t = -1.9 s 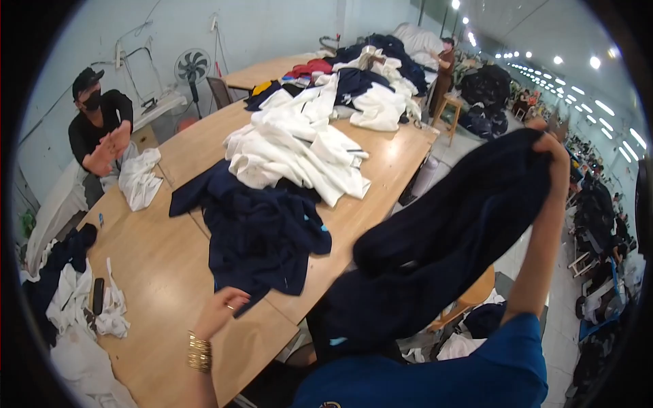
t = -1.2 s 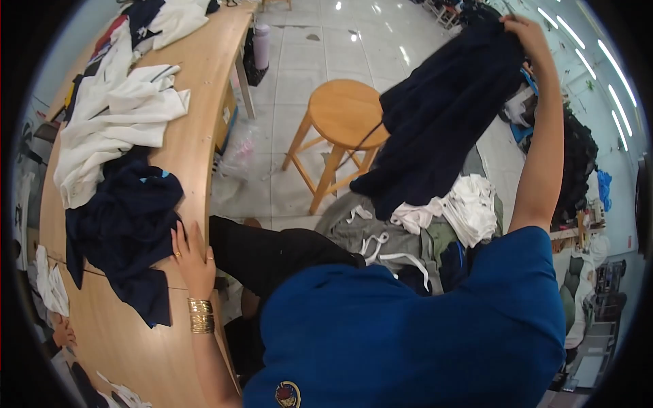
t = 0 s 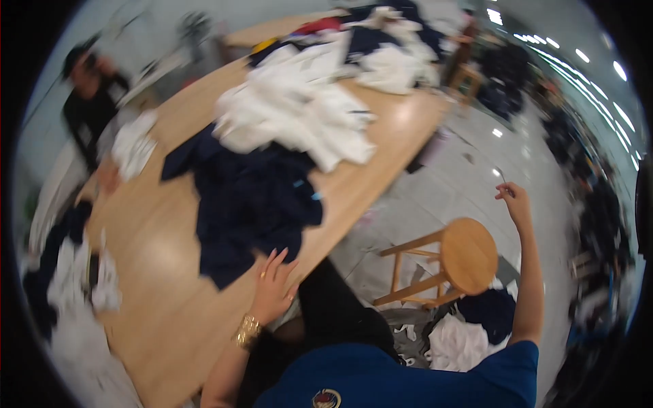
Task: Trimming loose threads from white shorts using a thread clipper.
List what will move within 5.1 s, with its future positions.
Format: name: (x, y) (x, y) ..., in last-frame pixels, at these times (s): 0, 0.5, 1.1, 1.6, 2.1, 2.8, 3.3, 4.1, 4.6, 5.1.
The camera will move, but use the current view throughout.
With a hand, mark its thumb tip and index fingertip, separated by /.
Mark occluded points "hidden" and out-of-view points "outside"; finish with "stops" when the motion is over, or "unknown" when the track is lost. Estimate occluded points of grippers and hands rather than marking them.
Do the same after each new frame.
navy garment with light blue tag: (250, 204) (250, 204) (250, 204) (250, 204) (212, 220) (184, 229) (179, 226) (176, 201) (170, 203) (170, 203)
pile of white shorts: (296, 117) (296, 117) (296, 117) (296, 117) (248, 143) (225, 126) stops
white garment: (311, 61) (311, 61) (311, 61) (311, 61) (311, 61) (311, 61) (306, 66) (256, 98) (262, 205) (271, 203)
blue thread clipper: (506, 187) (246, 182) (212, 186) (325, 73) hidden hidden hidden (267, 10) (273, 183) (297, 163)
left hand: (296, 286)/(297, 262) (247, 297)/(236, 280) (245, 290)/(218, 268) (242, 239)/(212, 223) (220, 248)/(189, 244) (188, 250)/(166, 245) (194, 244)/(189, 238) (189, 225)/(184, 226) (191, 249)/(177, 238) (195, 249)/(181, 240)
right hand: (503, 190)/(500, 188) (243, 185)/(240, 178) (218, 182)/(205, 178) (325, 77)/(322, 65) (247, 135)/(246, 129) (296, 94)/(299, 92) (303, 90)/(308, 88) outside (268, 191)/(255, 182) (282, 175)/(283, 169)

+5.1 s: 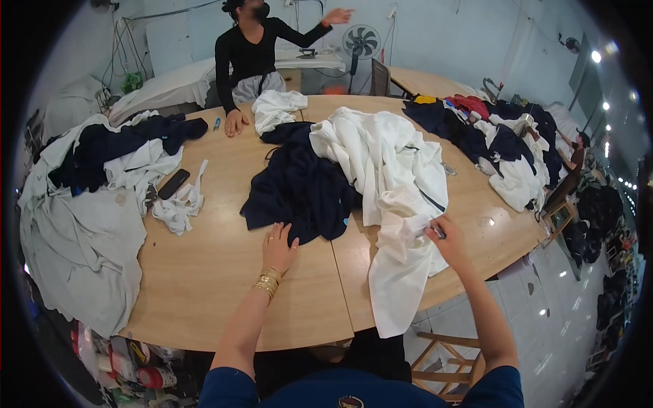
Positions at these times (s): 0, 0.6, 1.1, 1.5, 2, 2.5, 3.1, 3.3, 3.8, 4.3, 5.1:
white garment: (405, 250) (406, 257) (404, 253) (408, 264) (485, 344) (516, 130) (508, 150) stops
white shorts with navy stripe: hidden hidden hidden hidden hidden hidden hidden (374, 184) (371, 169) (354, 155) (320, 300)
blue thread clipper: (438, 231) (396, 289) (370, 292) (447, 266) (569, 310) (487, 287) (423, 265) (417, 235) (388, 152) (345, 64) (320, 189)
right hand: (422, 233)/(424, 228) (394, 290)/(389, 281) (371, 298)/(375, 284) (431, 264)/(436, 252) (576, 285)/(571, 275) (579, 122)/(578, 127) (425, 264)/(424, 261) (411, 233)/(412, 231) (370, 134)/(381, 129) (339, 67)/(343, 67) (308, 213)/(309, 203)

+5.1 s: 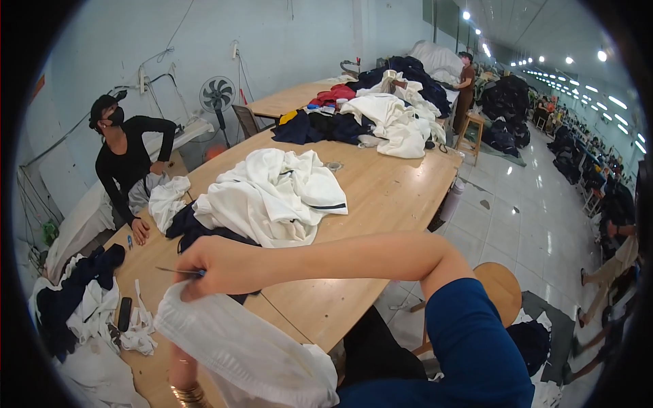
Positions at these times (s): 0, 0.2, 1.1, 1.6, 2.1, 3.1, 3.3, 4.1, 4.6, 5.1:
white shorts with navy stripe: (250, 352) (259, 335) (278, 352) (234, 280) (245, 313) (248, 327) stops
blue thread clipper: (189, 272) (194, 250) hidden hidden (340, 299) (330, 338) (301, 368) (293, 347) stops
left hand: (179, 332)/(167, 309) (210, 321)/(205, 296) (214, 323)/(210, 304) (144, 303)/(140, 289) (230, 393)/(224, 370) (283, 395)/(280, 388) (258, 379)/(258, 374) (265, 361)/(258, 350) (267, 356)/(263, 349) (267, 354)/(266, 347)
right hand: (188, 295)/(190, 286) (194, 268)/(194, 260) (222, 304)/(213, 285) (234, 159)/(231, 150) (340, 303)/(329, 292) (321, 344)/(309, 337) (302, 368)/(283, 360) (291, 357)/(287, 342) (291, 351)/(291, 341) (290, 352)/(292, 341)

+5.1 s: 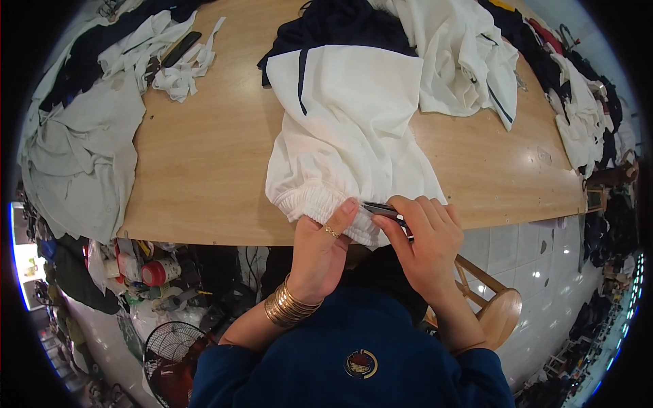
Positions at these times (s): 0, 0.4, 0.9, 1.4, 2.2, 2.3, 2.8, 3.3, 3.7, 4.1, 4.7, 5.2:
white shorts with navy stripe: (350, 138) (350, 140) (347, 148) (347, 146) (345, 147) (342, 145) (346, 141) (361, 148) (361, 146) (359, 139) (404, 175) (374, 221)
blue thread clipper: (387, 212) (388, 211) (474, 204) (377, 157) (345, 161) (343, 160) (331, 161) (436, 226) (422, 221) (454, 198) (447, 119) (494, 161)
left hand: (349, 199)/(350, 184) (351, 200)/(353, 177) (306, 263)/(311, 252) (332, 167)/(333, 155) (327, 158)/(325, 156) (326, 158)/(324, 156) (306, 154)/(303, 152) (228, 186)/(224, 183) (383, 245)/(394, 221) (398, 199)/(399, 168) (358, 171)/(370, 131) (138, 243)/(141, 144)
right hand: (378, 218)/(395, 208) (380, 217)/(397, 206) (459, 193)/(459, 187) (364, 160)/(361, 150) (347, 168)/(356, 160) (345, 167)/(355, 161) (337, 168)/(347, 166) (425, 232)/(434, 206) (424, 225)/(427, 204) (442, 194)/(450, 177) (434, 127)/(447, 110) (479, 176)/(479, 150)

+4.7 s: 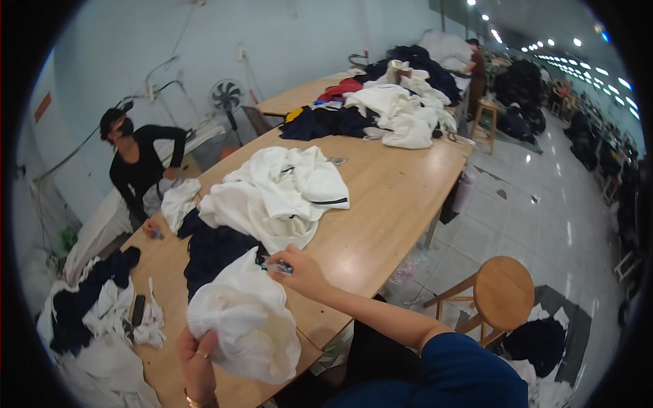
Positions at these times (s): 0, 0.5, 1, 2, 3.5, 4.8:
white shorts with navy stripe: (243, 321) (228, 344) (201, 265) (249, 309) stops
blue thread clipper: (278, 267) (277, 279) (202, 138) (312, 337) (312, 330) (311, 329)
left hand: (217, 332)/(216, 316) (160, 373)/(151, 346) (82, 273)/(80, 255) (254, 376)/(247, 359) (256, 372)/(250, 354) (288, 389)/(357, 367)
right hand: (274, 278)/(273, 263) (268, 295)/(267, 282) (216, 144)/(210, 132) (322, 340)/(310, 326) (313, 338)/(305, 323) (312, 337)/(305, 322)

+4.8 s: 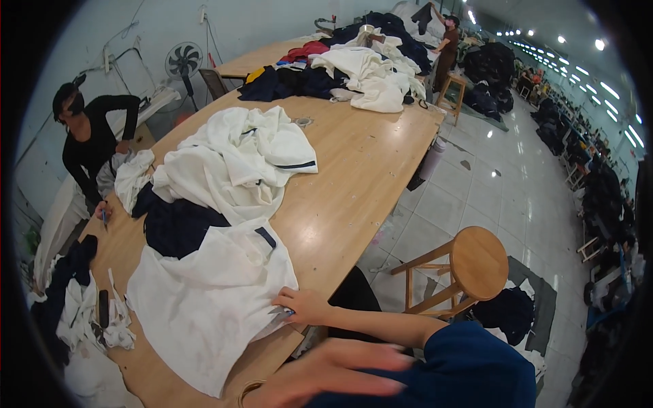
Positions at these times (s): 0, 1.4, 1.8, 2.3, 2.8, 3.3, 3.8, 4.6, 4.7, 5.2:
white shorts with navy stripe: (214, 301) (216, 301) (220, 315) (227, 319) (233, 319) (233, 322) (228, 320) (226, 324) stops
blue thread clipper: (285, 311) (284, 303) (289, 273) (301, 214) (281, 245) (275, 253) (289, 263) (309, 236) stops
left hand: outside/(376, 374) (236, 359)/(226, 341) (201, 364)/(206, 358) (184, 343)/(196, 349) (198, 339)/(206, 351) (200, 345)/(208, 356) (222, 347)/(230, 348) (200, 348)/(214, 353) (202, 348)/(216, 353) (211, 347)/(225, 342)
right hand: (286, 320)/(276, 304) (280, 312)/(279, 301) (263, 273)/(271, 272) (280, 227)/(282, 230) (267, 258)/(269, 264) (263, 267)/(267, 273) (278, 273)/(281, 279) (293, 245)/(299, 247) stops

